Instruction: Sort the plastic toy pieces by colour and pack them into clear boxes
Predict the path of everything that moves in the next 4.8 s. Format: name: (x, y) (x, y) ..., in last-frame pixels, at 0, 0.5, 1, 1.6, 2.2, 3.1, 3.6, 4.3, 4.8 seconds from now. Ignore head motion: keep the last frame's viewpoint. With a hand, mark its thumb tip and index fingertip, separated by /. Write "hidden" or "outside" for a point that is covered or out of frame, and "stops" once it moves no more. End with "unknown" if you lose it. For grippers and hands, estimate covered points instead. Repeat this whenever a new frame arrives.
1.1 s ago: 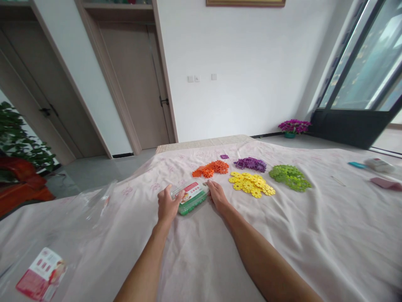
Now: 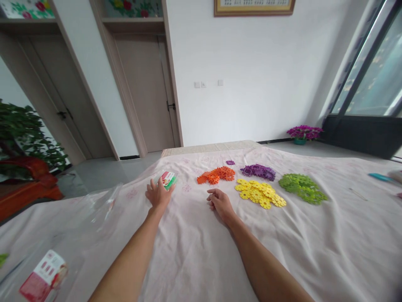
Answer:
clear hinged box with white label: hidden hidden hidden (98, 206) (93, 196) (209, 206) (212, 216) (202, 205) (199, 205)
left hand: (173, 184)/(162, 178) (132, 188)/(123, 173) (90, 208)/(99, 201) (94, 211)/(100, 209) (90, 196)/(90, 193) (192, 205)/(201, 195) (193, 214)/(204, 207) (194, 213)/(187, 201) (182, 206)/(180, 209)
right hand: (211, 197)/(208, 192) (211, 198)/(208, 193) (210, 198)/(207, 193) (210, 198)/(207, 193) (210, 198)/(207, 194) (218, 189)/(213, 189) (217, 187)/(213, 191) (234, 185)/(233, 182) (241, 186)/(240, 181)

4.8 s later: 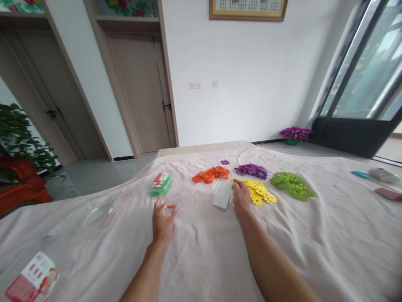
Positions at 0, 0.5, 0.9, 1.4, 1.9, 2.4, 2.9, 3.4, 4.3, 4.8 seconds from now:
clear hinged box with white label: (193, 204) (193, 201) (197, 202) (197, 201) (203, 202) (208, 202) stops
yellow flower-shaped piece: hidden hidden hidden hidden hidden (231, 187) (218, 201) (217, 205) stops
yellow flower-shaped piece: hidden hidden hidden hidden hidden hidden hidden (231, 186) (215, 194) (211, 202)
left hand: (177, 205)/(175, 208) (183, 210)/(181, 213) (191, 214)/(186, 199) (191, 211)/(181, 191) (198, 213)/(190, 193) (205, 217)/(196, 193) (204, 214)/(197, 192) stops
right hand: (235, 184)/(234, 180) (218, 185)/(221, 180) (217, 190)/(216, 183) (223, 189)/(219, 185) (235, 192)/(239, 190) (234, 185)/(234, 184) (226, 184)/(223, 186) (232, 188)/(232, 186) (221, 183)/(217, 188) (233, 183)/(234, 176)

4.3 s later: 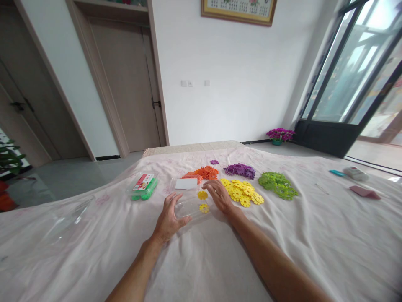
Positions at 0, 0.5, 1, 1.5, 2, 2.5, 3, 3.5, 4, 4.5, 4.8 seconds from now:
yellow flower-shaped piece: (202, 195) (198, 205) (198, 205) (198, 205) (198, 205) (198, 205) (198, 205) (198, 205) (198, 205) (198, 205) hidden
yellow flower-shaped piece: hidden hidden hidden hidden hidden (221, 177) (225, 175) (228, 172) (221, 175) (208, 186) (198, 200)
right hand: (208, 185)/(204, 189) (221, 183)/(223, 176) (220, 186)/(221, 185) (217, 187)/(218, 182) (221, 185)/(218, 181) (226, 179)/(225, 180) (230, 177)/(229, 178) (233, 173)/(232, 178) (224, 170)/(221, 177) (214, 178)/(210, 186) (226, 181)/(225, 181)

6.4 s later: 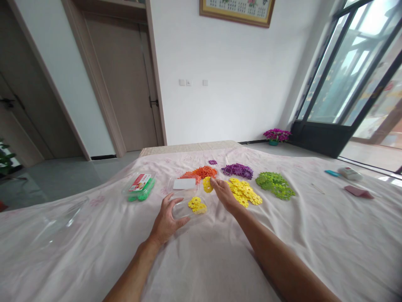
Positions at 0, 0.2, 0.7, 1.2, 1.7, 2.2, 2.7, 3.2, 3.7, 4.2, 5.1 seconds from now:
yellow flower-shaped piece: (207, 185) (196, 199) hidden hidden hidden hidden hidden hidden hidden hidden hidden
yellow flower-shaped piece: hidden hidden hidden hidden (220, 184) (222, 182) (201, 201) hidden hidden hidden hidden
right hand: (211, 178)/(209, 190) (211, 180)/(207, 185) (223, 188)/(228, 184) (224, 185)/(224, 189) (222, 189)/(220, 185) (226, 180)/(224, 180) (209, 179)/(204, 178) (244, 183)/(245, 180) (239, 187)/(237, 185) (240, 179)/(237, 179) (201, 189)/(199, 190)

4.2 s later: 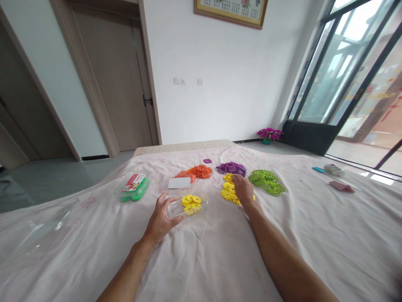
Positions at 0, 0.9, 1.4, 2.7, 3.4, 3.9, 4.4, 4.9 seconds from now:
yellow flower-shaped piece: hidden (192, 190) (181, 198) (180, 199) (183, 199) (178, 198) stops
yellow flower-shaped piece: hidden hidden hidden hidden hidden hidden (226, 186) (190, 193)
left hand: (181, 215)/(177, 200) (181, 212)/(176, 195) (180, 204)/(179, 207) (175, 199)/(175, 201) (179, 202)/(178, 204) (176, 201)/(173, 202) stops
right hand: (234, 177)/(231, 177) (196, 187)/(193, 188) (184, 197)/(184, 201) (189, 197)/(184, 194) (186, 201)/(185, 202) (222, 193)/(219, 186) (231, 194)/(227, 191) (192, 194)/(191, 187)

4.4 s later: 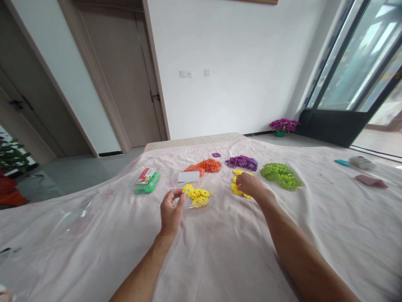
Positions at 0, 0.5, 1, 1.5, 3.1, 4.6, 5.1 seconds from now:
yellow flower-shaped piece: (236, 180) (200, 186) (195, 189) (196, 191) hidden hidden hidden
right hand: (242, 188)/(238, 185) (202, 187)/(200, 181) (195, 188)/(197, 190) (194, 195)/(194, 187) unknown

